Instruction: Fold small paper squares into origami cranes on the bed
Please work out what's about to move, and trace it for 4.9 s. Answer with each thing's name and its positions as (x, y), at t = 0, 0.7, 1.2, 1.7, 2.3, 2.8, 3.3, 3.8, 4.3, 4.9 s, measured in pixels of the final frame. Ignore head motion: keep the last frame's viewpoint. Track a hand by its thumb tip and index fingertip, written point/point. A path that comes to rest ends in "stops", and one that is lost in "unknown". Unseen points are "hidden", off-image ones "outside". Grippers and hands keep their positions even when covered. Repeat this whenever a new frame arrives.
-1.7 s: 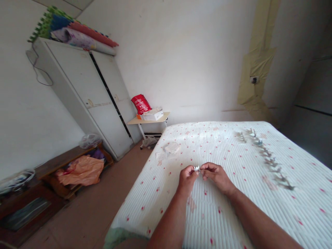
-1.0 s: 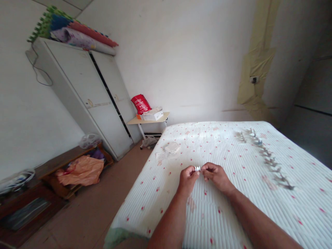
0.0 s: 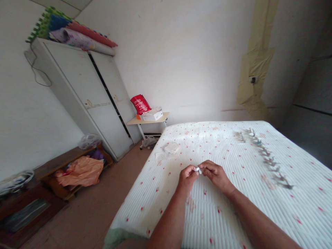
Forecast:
left hand: (199, 173)/(198, 175) (199, 173)/(199, 175) (199, 173)/(200, 175) (199, 172)/(198, 170) (200, 174)/(200, 170) (198, 172)/(196, 165) (197, 171)/(196, 170) stops

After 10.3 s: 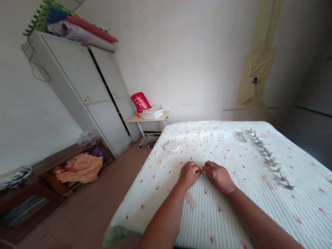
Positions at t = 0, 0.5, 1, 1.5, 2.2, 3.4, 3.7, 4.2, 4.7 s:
left hand: (200, 172)/(201, 173) (200, 172)/(201, 174) (200, 172)/(202, 174) (200, 173)/(201, 174) (200, 173)/(202, 172) (196, 168)/(197, 167) (197, 168)/(196, 167) (197, 172)/(199, 171) (198, 171)/(199, 174)

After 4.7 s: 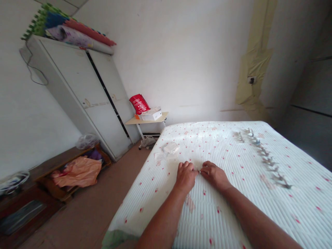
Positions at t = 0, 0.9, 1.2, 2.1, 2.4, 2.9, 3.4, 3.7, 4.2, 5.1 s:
left hand: (197, 172)/(198, 175) (195, 173)/(199, 172) (196, 172)/(199, 172) (197, 168)/(199, 168) (198, 167)/(199, 168) (198, 168)/(200, 168) (199, 169)/(200, 170) (199, 169)/(200, 170) (196, 169)/(200, 164) (195, 175)/(200, 171)

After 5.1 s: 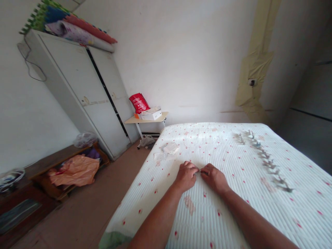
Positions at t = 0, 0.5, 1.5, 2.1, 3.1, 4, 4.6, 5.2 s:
left hand: (195, 176)/(200, 173) (195, 176)/(200, 172) (194, 175)/(198, 175) (192, 172)/(197, 169) (197, 169)/(198, 170) stops
right hand: (204, 173)/(199, 173) (204, 172)/(198, 169) (204, 173)/(197, 171) (208, 170)/(201, 166) (203, 169)/(200, 171) (201, 169)/(201, 172) (201, 166)/(203, 171) (204, 169)/(201, 170)

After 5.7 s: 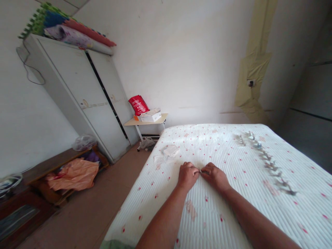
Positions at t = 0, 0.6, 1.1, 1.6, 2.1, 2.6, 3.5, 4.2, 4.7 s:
right hand: (203, 172)/(201, 173) (203, 171)/(204, 174) (204, 171)/(204, 174) (204, 171)/(204, 175) (204, 171)/(204, 174) (202, 168)/(203, 172) (207, 171)/(203, 172) (207, 172)/(202, 169) (204, 163)/(203, 167)

